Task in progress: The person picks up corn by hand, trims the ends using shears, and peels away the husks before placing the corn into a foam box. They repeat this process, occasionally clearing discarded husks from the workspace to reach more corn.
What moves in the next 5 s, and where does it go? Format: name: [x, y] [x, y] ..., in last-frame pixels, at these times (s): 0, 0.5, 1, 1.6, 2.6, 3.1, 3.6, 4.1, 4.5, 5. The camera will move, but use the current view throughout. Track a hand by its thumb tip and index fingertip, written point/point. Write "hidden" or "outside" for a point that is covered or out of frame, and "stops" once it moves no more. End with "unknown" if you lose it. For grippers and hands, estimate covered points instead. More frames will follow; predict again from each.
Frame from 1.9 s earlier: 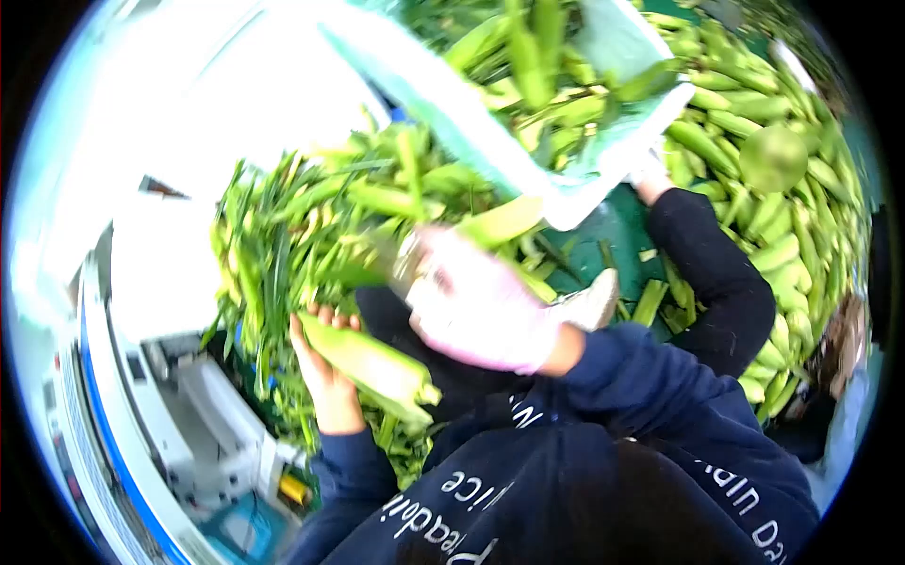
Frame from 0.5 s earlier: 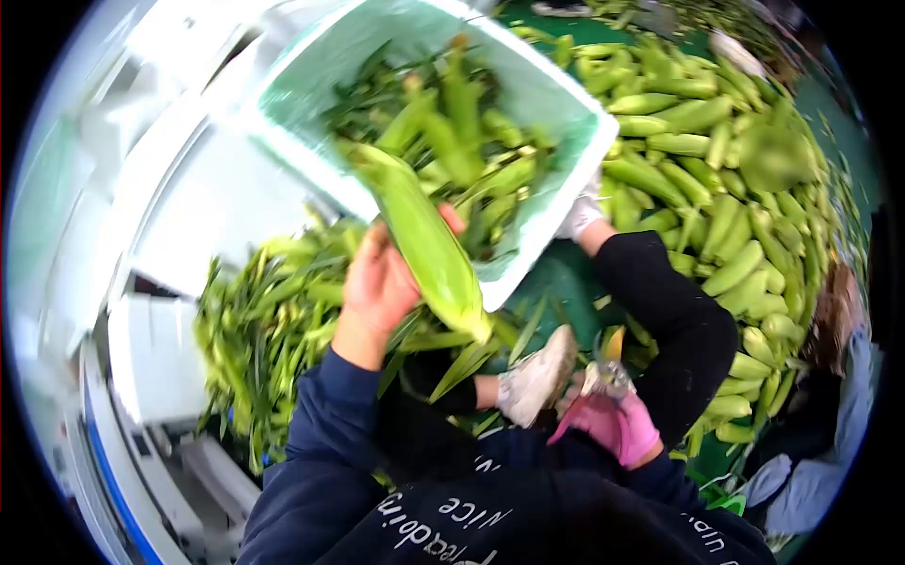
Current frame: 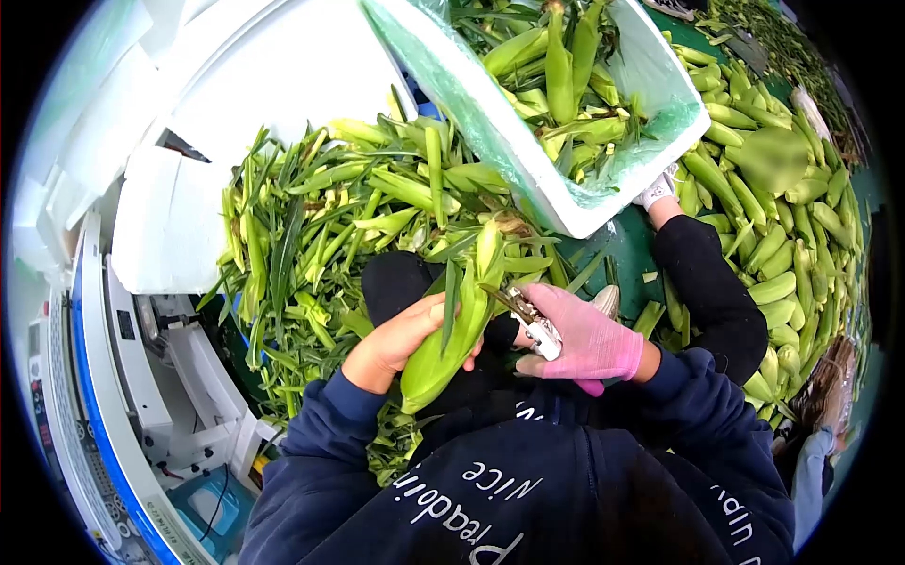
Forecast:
pink-handled pruning shears: [534, 325] [536, 351] [536, 333] [517, 300] [501, 258] [555, 277] [597, 291] [821, 316] [734, 292] [695, 283]
green ear of corn: [450, 328] [427, 369] [425, 351] [416, 293] [382, 333] [492, 319] [541, 323] [793, 273] hidden hidden
green ear of corn: [585, 47] [585, 47] [585, 47] [585, 47] [585, 47] [585, 47] [585, 47] [585, 47] [561, 59] [589, 136]
left hand: [450, 300]/[485, 317] [430, 322]/[476, 360] [397, 303]/[470, 332] [366, 239]/[409, 244] [348, 281]/[414, 266] [508, 336]/[503, 256] [544, 331]/[516, 246] [351, 206]/[341, 190] [578, 65]/[542, 56] [520, 93]/[547, 91]
right hand: [523, 364]/[520, 304] [533, 392]/[517, 365] [523, 374]/[515, 346] [501, 337]/[507, 299] [472, 291]/[475, 282] [527, 311]/[523, 301] [574, 318]/[557, 296] [808, 303]/[802, 292] [717, 296]/[727, 272] [675, 306]/[684, 256]

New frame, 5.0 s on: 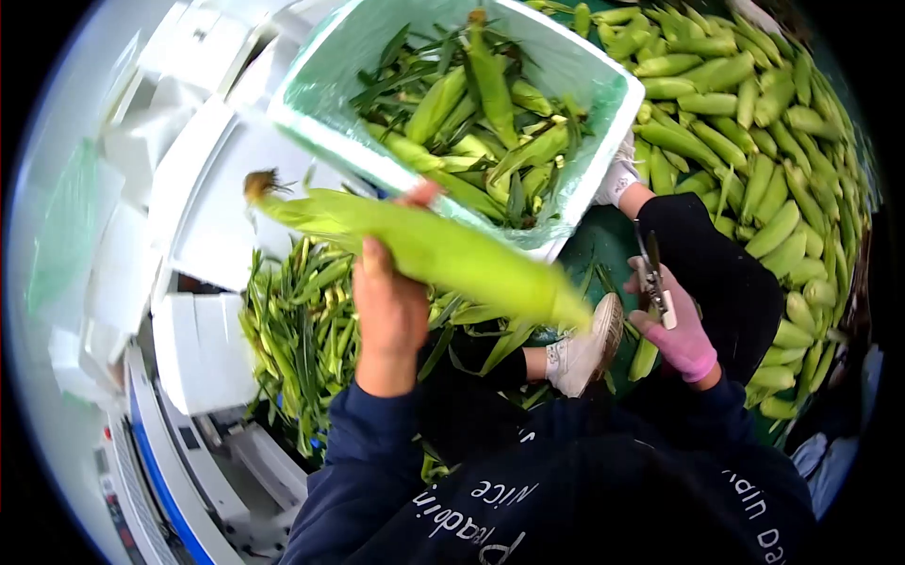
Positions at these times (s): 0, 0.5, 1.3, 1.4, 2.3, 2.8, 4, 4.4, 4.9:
pink-handled pruning shears: [655, 290] [537, 366] [468, 350] [462, 348] [456, 340] [467, 369] [578, 320] [798, 249] [726, 259]
green ear of corn: [424, 247] [464, 387] [404, 334] [408, 340] [391, 421] [410, 368] [495, 361] [720, 220] hidden
left hand: [363, 231]/[405, 196] [472, 376]/[500, 369] [361, 346]/[377, 331] [366, 354]/[381, 337] [350, 387]/[399, 383] [423, 355]/[412, 322] [439, 371]/[476, 302] [482, 157]/[481, 147] [507, 59]/[479, 57]
right hand: [635, 322]/[636, 265] [544, 392]/[525, 343] [464, 375]/[465, 316] [456, 365]/[458, 306] [451, 358]/[458, 347] [467, 401]/[463, 378] [558, 344]/[537, 325] [786, 255]/[774, 229] [699, 271]/[703, 248]

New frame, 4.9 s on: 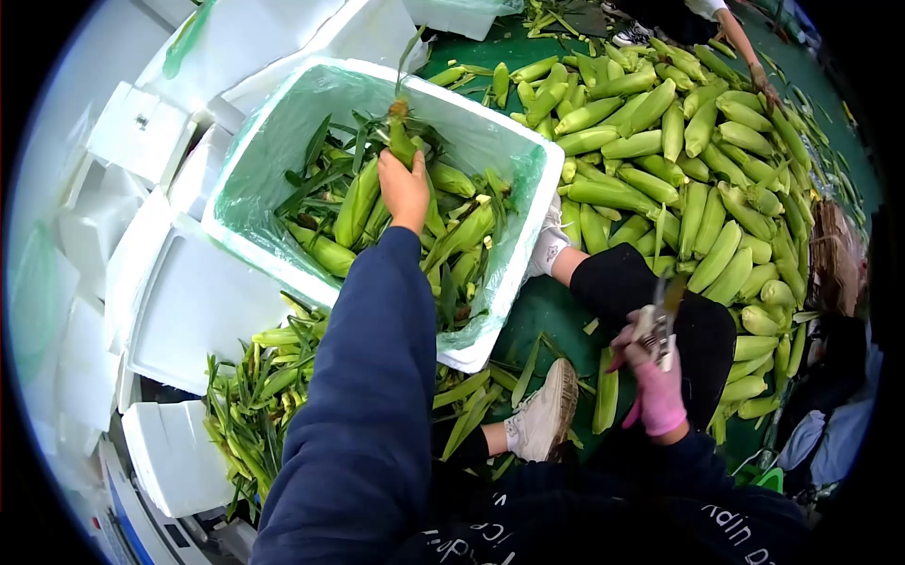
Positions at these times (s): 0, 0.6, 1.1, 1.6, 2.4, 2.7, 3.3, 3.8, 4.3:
pink-handled pruning shears: [660, 325] [442, 492] [469, 474] [448, 476] [429, 473] [385, 505] [410, 464] [460, 461] [747, 308]
green ear of corn: [412, 169] [362, 414] [422, 481] [365, 469] [383, 431] [361, 521] [397, 492] [433, 479] [655, 294]
corn husk with stalk end: hidden hidden hidden hidden hidden [388, 438] [298, 306] stops
left hand: [421, 152]/[395, 153] [307, 374]/[342, 365] [430, 478]/[437, 450] [295, 441]/[310, 429] [315, 450]/[333, 436] [307, 483]/[333, 462] [404, 531]/[367, 477] [394, 511]/[413, 442] [453, 315]/[434, 270]
right hand: [632, 346]/[635, 317] [442, 519]/[431, 465] [471, 505]/[465, 466] [450, 505]/[441, 485] [431, 493]/[426, 472] [402, 537]/[384, 521] [404, 492]/[406, 480] [446, 498]/[427, 452] [715, 314]/[721, 287]

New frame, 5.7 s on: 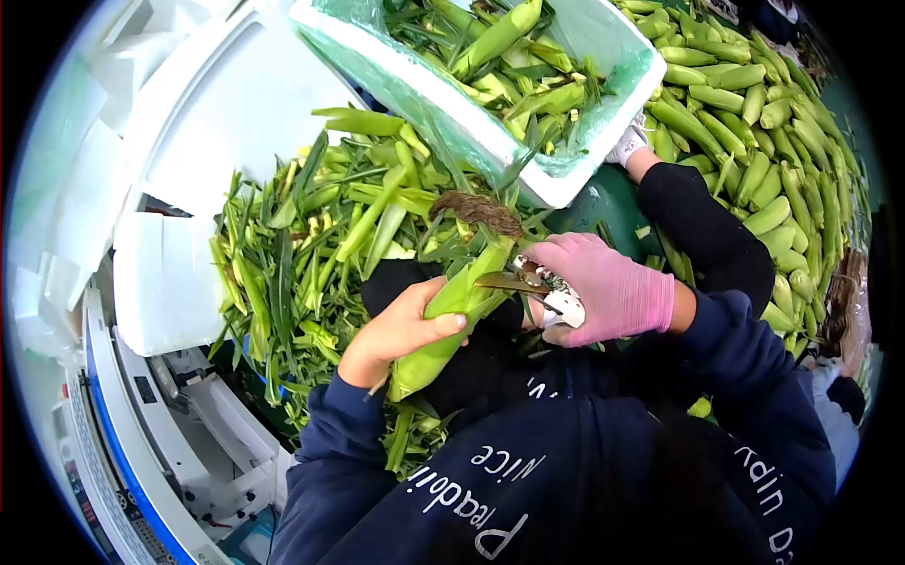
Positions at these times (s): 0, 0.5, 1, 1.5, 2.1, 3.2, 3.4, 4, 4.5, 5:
pink-handled pruning shears: [546, 291] [517, 305] [513, 315] [492, 275] [517, 369] [492, 308] [534, 250] [607, 263] [651, 249] [662, 265]
green ear of corn: [450, 316] [446, 331] [353, 266] [395, 268] [389, 354] [387, 311] [394, 317] [542, 303] [591, 268] [602, 269]
corn husk with stalk end: hidden hidden hidden hidden [455, 348] [400, 199] stops
left hand: [467, 322]/[476, 299] [454, 327]/[473, 316] [284, 277]/[309, 251] [328, 301]/[347, 257] [342, 310]/[406, 324] [348, 290]/[373, 278] [395, 309]/[396, 283] [578, 326]/[550, 238] [436, 242]/[412, 234] [616, 273]/[603, 282]
right hand: [552, 330]/[531, 257] [526, 327]/[529, 298] [504, 359]/[508, 328] [473, 307]/[475, 273] [537, 413]/[502, 390] [492, 339]/[492, 302] [529, 266]/[535, 228] [588, 299]/[577, 278] [625, 273]/[622, 251] [644, 291]/[650, 260]

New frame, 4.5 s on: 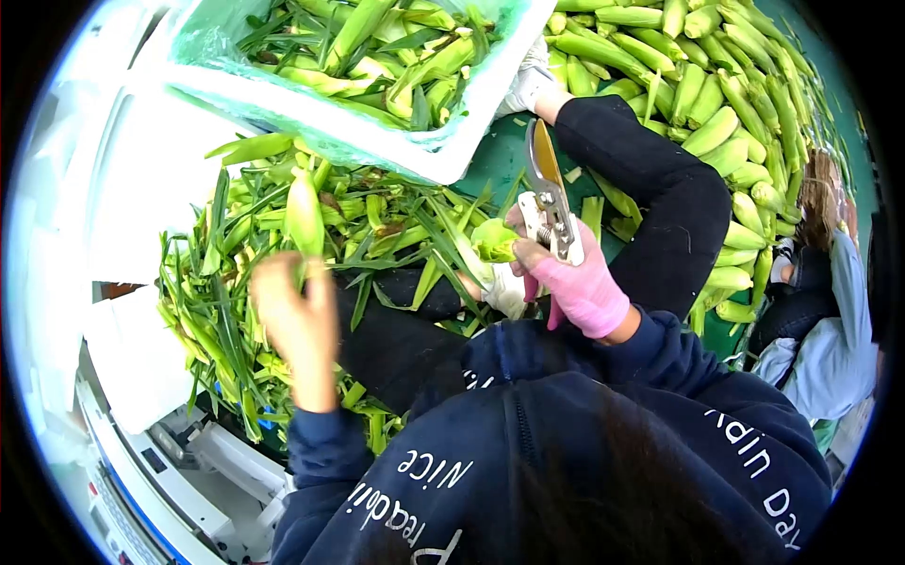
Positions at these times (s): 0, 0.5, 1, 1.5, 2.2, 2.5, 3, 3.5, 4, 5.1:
pink-handled pruning shears: [549, 212] [564, 231] [674, 168] [763, 178] [629, 187] [468, 193] [420, 237] [295, 346] [236, 403] [410, 289]
green ear of corn: [496, 242] [526, 239] [593, 212] hidden hidden hidden hidden hidden hidden hidden
green ear of corn: [356, 31] [356, 31] [356, 31] [371, 3] [389, 108] [335, 209] [356, 278] [309, 315] [236, 346] [366, 284]
corn husk with stalk end: hidden hidden hidden hidden hidden hidden hidden [242, 279] [179, 320] hidden
left hand: [319, 265]/[295, 263] [508, 252]/[496, 265] [516, 170]/[531, 187] [358, 31]/[351, 20] [391, 162]/[402, 148] [368, 282]/[311, 233] [375, 347]/[338, 282] [270, 353]/[301, 305] [237, 370]/[264, 343] [360, 284]/[378, 255]
right hand: [519, 249]/[514, 222] [545, 268]/[547, 227] [658, 191]/[637, 158] [736, 195]/[727, 168] [605, 245]/[585, 185] [476, 244]/[446, 162] [437, 268]/[424, 244] [299, 401]/[287, 368] [270, 446]/[221, 345] [411, 339]/[399, 271]

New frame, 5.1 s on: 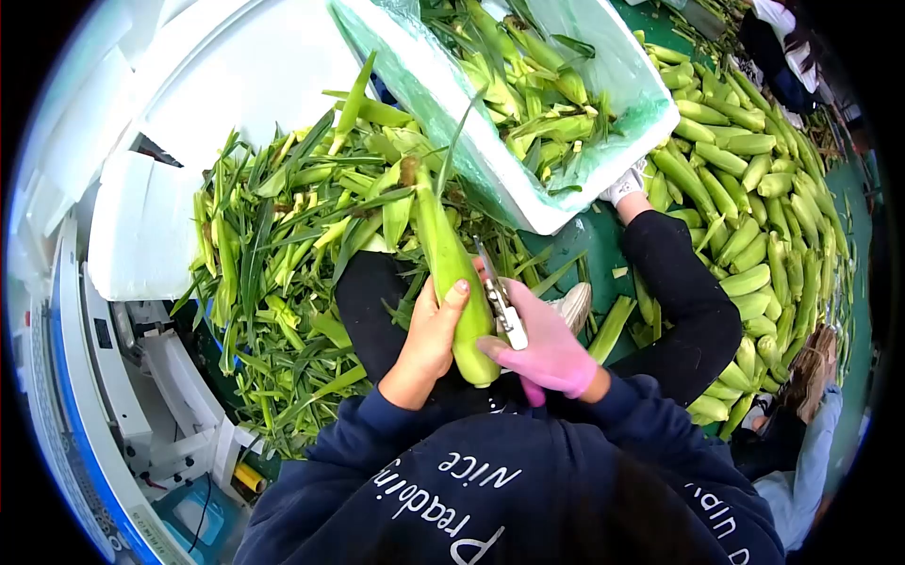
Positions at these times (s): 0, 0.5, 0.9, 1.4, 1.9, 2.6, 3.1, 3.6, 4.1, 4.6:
pink-handled pruning shears: [501, 304] [520, 311] [528, 302] [550, 291] [713, 279] [649, 338] [660, 305] [591, 302] [576, 309] [492, 322]
green ear of corn: [452, 282] [477, 273] [442, 315] [495, 322] [633, 281] hidden hidden hidden hidden hidden
green ear of corn: [483, 82] [483, 82] [483, 82] [483, 82] [483, 82] [481, 86] [532, 103] [507, 309] [494, 311] [304, 303]
left hand: [463, 280]/[472, 263] [478, 314]/[451, 269] [467, 343]/[435, 284] [509, 356]/[458, 259] [367, 221]/[393, 236] [472, 81]/[468, 75] [504, 20]/[593, 48] [519, 287]/[539, 292] [500, 338]/[488, 263] [257, 321]/[308, 254]
right hand: [485, 345]/[494, 285] [512, 330]/[518, 294] [512, 339]/[501, 313] [531, 325]/[522, 302] [686, 296]/[677, 278] [635, 345]/[633, 325] [641, 322]/[639, 295] [579, 332]/[585, 280] [564, 331]/[571, 303] [479, 363]/[441, 293]

